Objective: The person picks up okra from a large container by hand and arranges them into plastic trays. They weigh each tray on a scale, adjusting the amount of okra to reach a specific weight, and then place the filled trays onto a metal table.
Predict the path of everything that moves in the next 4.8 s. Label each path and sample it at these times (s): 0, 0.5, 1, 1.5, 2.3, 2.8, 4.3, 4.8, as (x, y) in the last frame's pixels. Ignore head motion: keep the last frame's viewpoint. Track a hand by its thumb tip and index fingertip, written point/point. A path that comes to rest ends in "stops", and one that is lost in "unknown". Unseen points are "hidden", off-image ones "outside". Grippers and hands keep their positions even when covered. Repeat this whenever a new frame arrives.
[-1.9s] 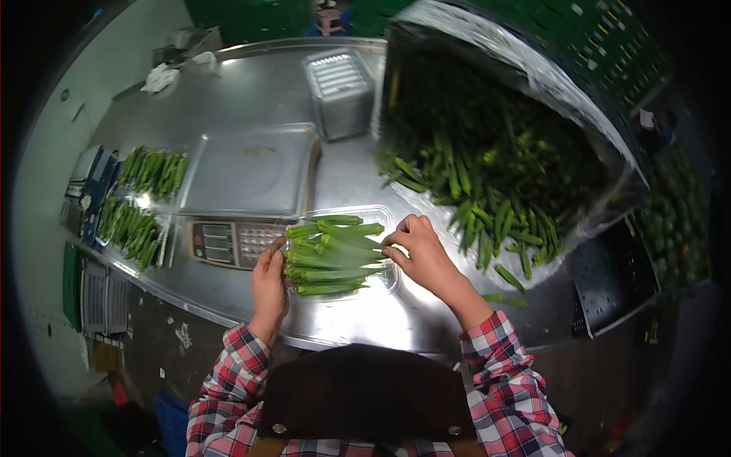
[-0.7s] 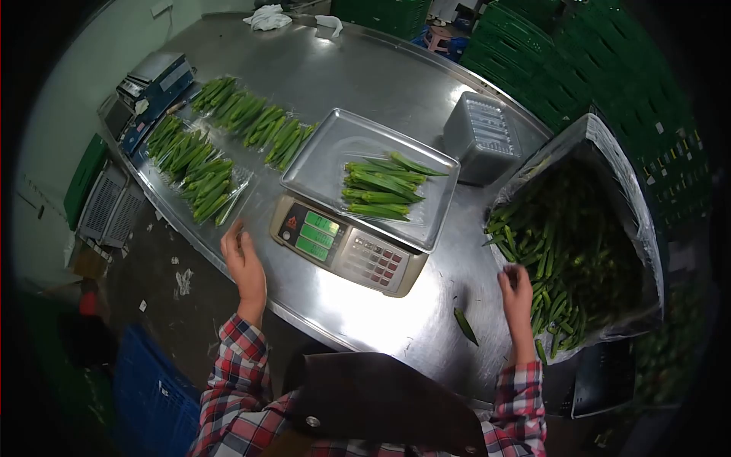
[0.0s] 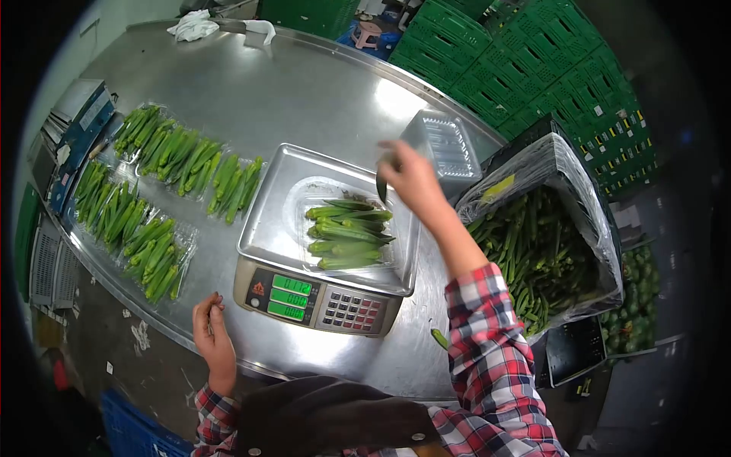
clear plastic okra tray: (348, 234) (348, 234) (348, 234) (319, 211) (220, 182) (208, 171) hidden hidden
clear plastic okra tray: hidden hidden hidden hidden (445, 142) (447, 143) (400, 350) (450, 369)
few okra pods: hidden hidden hidden hidden hidden hidden (502, 361) (507, 339)
left hand: (216, 310)/(218, 299) (241, 287)/(242, 275) (237, 272)/(232, 256) (265, 228)/(252, 199) (198, 207)/(187, 198) (182, 212)/(166, 203) (412, 340)/(402, 325) (466, 359)/(472, 354)
right hand: (379, 167)/(381, 153) (432, 212)/(438, 202) (439, 238)/(440, 227) (373, 215)/(374, 217) (430, 151)/(434, 142) (455, 153)/(459, 153) (510, 366)/(513, 359) (511, 348)/(517, 338)

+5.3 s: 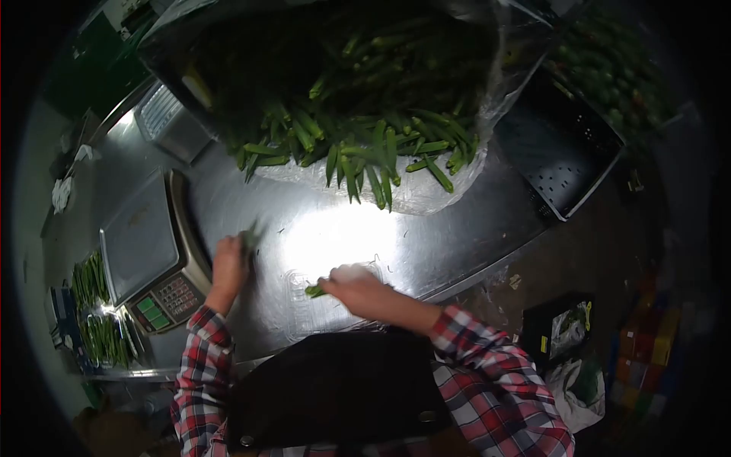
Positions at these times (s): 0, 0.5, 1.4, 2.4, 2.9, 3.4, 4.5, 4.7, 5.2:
clear plastic okra tray: (331, 297) (331, 297) (331, 297) (331, 297) (331, 297) (312, 278) (136, 250) stops
curved okra pod: (248, 239) (329, 304) hidden hidden hidden hidden hidden hidden hidden
few okra pods: (319, 290) (340, 270) (340, 270) hidden hidden hidden hidden hidden hidden
handful of okra: hidden (370, 174) (367, 161) (318, 292) (316, 278) hidden hidden hidden hidden
left hand: (246, 255)/(246, 235) (316, 304)/(317, 283) (358, 159)/(350, 155) (290, 295)/(286, 273) (310, 318)/(289, 270) (270, 289)/(258, 269) (176, 351)/(170, 344) (180, 351)/(179, 342) (177, 350)/(179, 341)
right hand: (339, 292)/(326, 284) (384, 157)/(399, 147) (367, 153)/(385, 152) (346, 315)/(318, 282) (354, 277)/(352, 248) (360, 265)/(362, 263) (177, 203)/(180, 194) (165, 207)/(169, 201) (135, 256)/(130, 249)

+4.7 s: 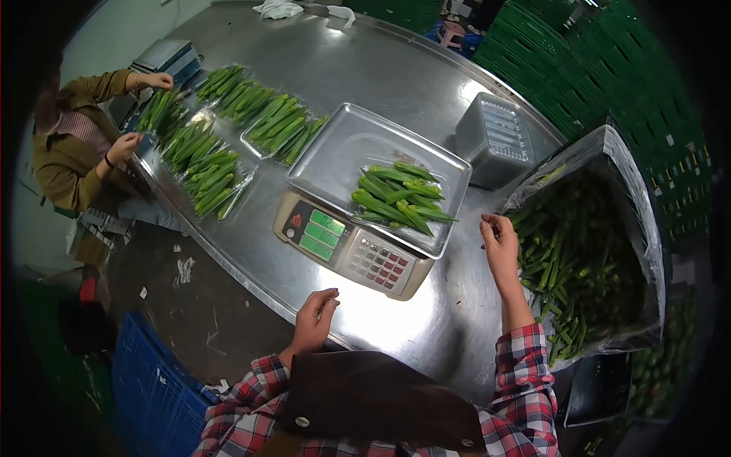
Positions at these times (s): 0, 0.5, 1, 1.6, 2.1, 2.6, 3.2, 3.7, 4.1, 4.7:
clear plastic okra tray: (399, 197) (399, 197) (399, 197) (399, 197) (399, 197) (399, 197) (399, 197) (403, 187) (397, 188) (292, 242)
short okra pod: hidden (427, 213) (457, 282) (444, 346) stops
long okra pod: hidden hidden hidden hidden (425, 199) (458, 261) (421, 333) stops
left hand: (331, 302)/(334, 293) (327, 298)/(332, 290) (335, 300)/(340, 293) (281, 246)/(285, 235) (348, 187)/(350, 172) (300, 219)/(301, 208) (278, 212)/(277, 201) (384, 211)/(383, 172) (354, 184)/(344, 165) (246, 268)/(247, 247)
right hand: (482, 224)/(483, 220) (427, 216)/(429, 205) (464, 293)/(467, 281) (467, 236)/(467, 238) (431, 200)/(432, 186) (484, 264)/(489, 259) (468, 253)/(473, 245) (430, 216)/(436, 210) (447, 216)/(453, 219) (350, 242)/(353, 236)

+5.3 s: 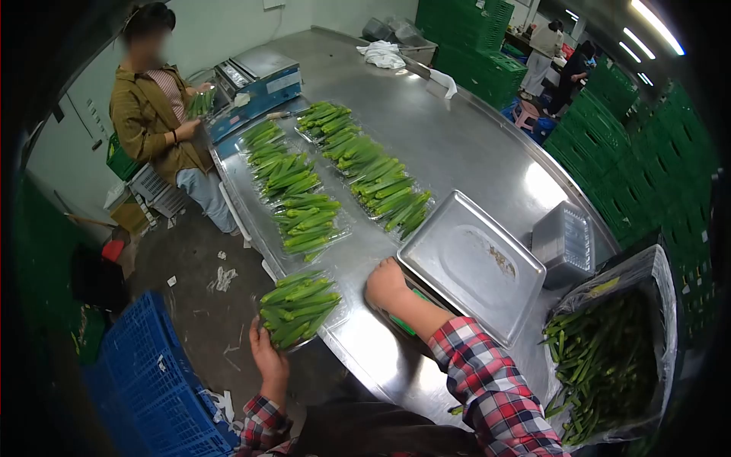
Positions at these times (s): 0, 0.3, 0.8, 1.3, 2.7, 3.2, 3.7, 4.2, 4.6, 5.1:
clear plastic okra tray: (299, 307) (345, 280) (352, 272) stops
clear plastic okra tray: hidden hidden hidden (573, 238) (490, 367) (478, 347) (476, 431) (486, 426) stops
digital weighing scale: (466, 276) (478, 289) (475, 304) stops
short okra pod: (482, 420) (482, 420) (482, 420) (482, 420) hidden (463, 422) hidden hidden hidden hidden
small bunch of okra: hidden hidden hidden hidden (537, 424) (537, 424) (537, 422) (561, 414) (551, 398) (513, 417)
single okra pod: hidden hidden hidden hidden hidden hidden hidden (549, 431) (542, 441) (514, 446)
left hand: (262, 329)/(257, 316) (313, 300)/(305, 289) (324, 294)/(309, 289) (382, 315)/(376, 295) (490, 405)/(505, 397) (476, 408)/(496, 401) (478, 456)/(492, 454) (532, 437)/(543, 433) (538, 438)/(547, 437) (493, 450)/(518, 440)
right hand: (375, 288)/(378, 281) (395, 320)/(398, 315) (521, 264)/(524, 250) (564, 250)/(565, 248) (522, 419)/(528, 415) (468, 424)/(472, 420) (537, 433)/(543, 426) (560, 422)/(565, 417) (554, 408)/(557, 406) (520, 436)/(524, 422)

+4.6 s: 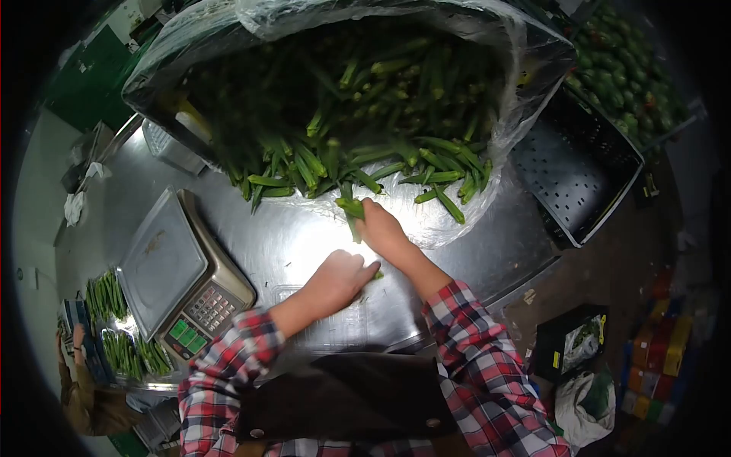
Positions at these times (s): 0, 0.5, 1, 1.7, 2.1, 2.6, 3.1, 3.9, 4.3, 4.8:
clear plastic okra tray: (322, 320) (322, 320) (322, 320) (322, 320) (322, 320) (322, 320) (322, 320) (322, 320) (307, 320) (176, 281)
small bunch of okra: (352, 209) (319, 288) (329, 326) (329, 326) (329, 326) (329, 326) hidden hidden hidden hidden
single okra pod: (372, 278) (316, 338) hidden hidden hidden hidden hidden hidden hidden hidden
handful of okra: hidden hidden (431, 189) (427, 186) (424, 189) (362, 246) (317, 314) (306, 313) hidden hidden
left hand: (358, 284)/(374, 265) (309, 358)/(299, 334) (316, 344)/(315, 319) (307, 342)/(322, 326) (304, 346)/(310, 327) (283, 336)/(264, 306) (275, 320)/(273, 299) (296, 331)/(293, 311) (271, 345)/(255, 327) (160, 315)/(150, 302)
right hand: (356, 221)/(364, 210) (325, 310)/(317, 290) (423, 199)/(447, 157) (430, 207)/(435, 158) (440, 209)/(425, 171) (370, 279)/(360, 220) (338, 324)/(338, 289) (316, 308)/(316, 283) (347, 313)/(347, 310) (205, 267)/(212, 254)

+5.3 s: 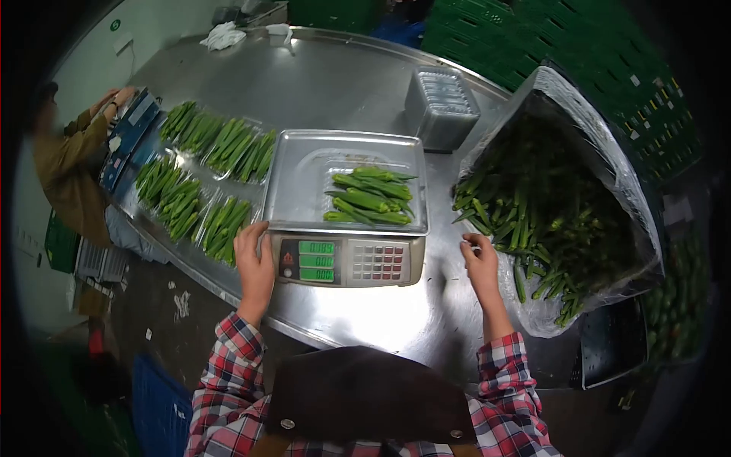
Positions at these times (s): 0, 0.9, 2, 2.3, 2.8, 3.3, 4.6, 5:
clear plastic okra tray: (370, 195) (365, 195) (138, 160) (125, 173) (129, 172) (129, 163) hidden hidden
clear plastic okra tray: hidden hidden hidden hidden hidden (430, 81) (475, 334) (478, 331)
left hand: (266, 238)/(265, 225) (318, 202)/(318, 177) (127, 190)/(121, 189) (119, 192)/(113, 195) (119, 195)/(120, 196) (116, 205)/(120, 200) (430, 344)/(444, 339) (480, 233)/(480, 203)
right hand: (464, 245)/(466, 238) (413, 214)/(422, 214) (337, 142)/(338, 142) (382, 130)/(382, 131) (414, 124)/(414, 123) (443, 114)/(446, 94) (482, 365)/(480, 355) (610, 309)/(619, 311)

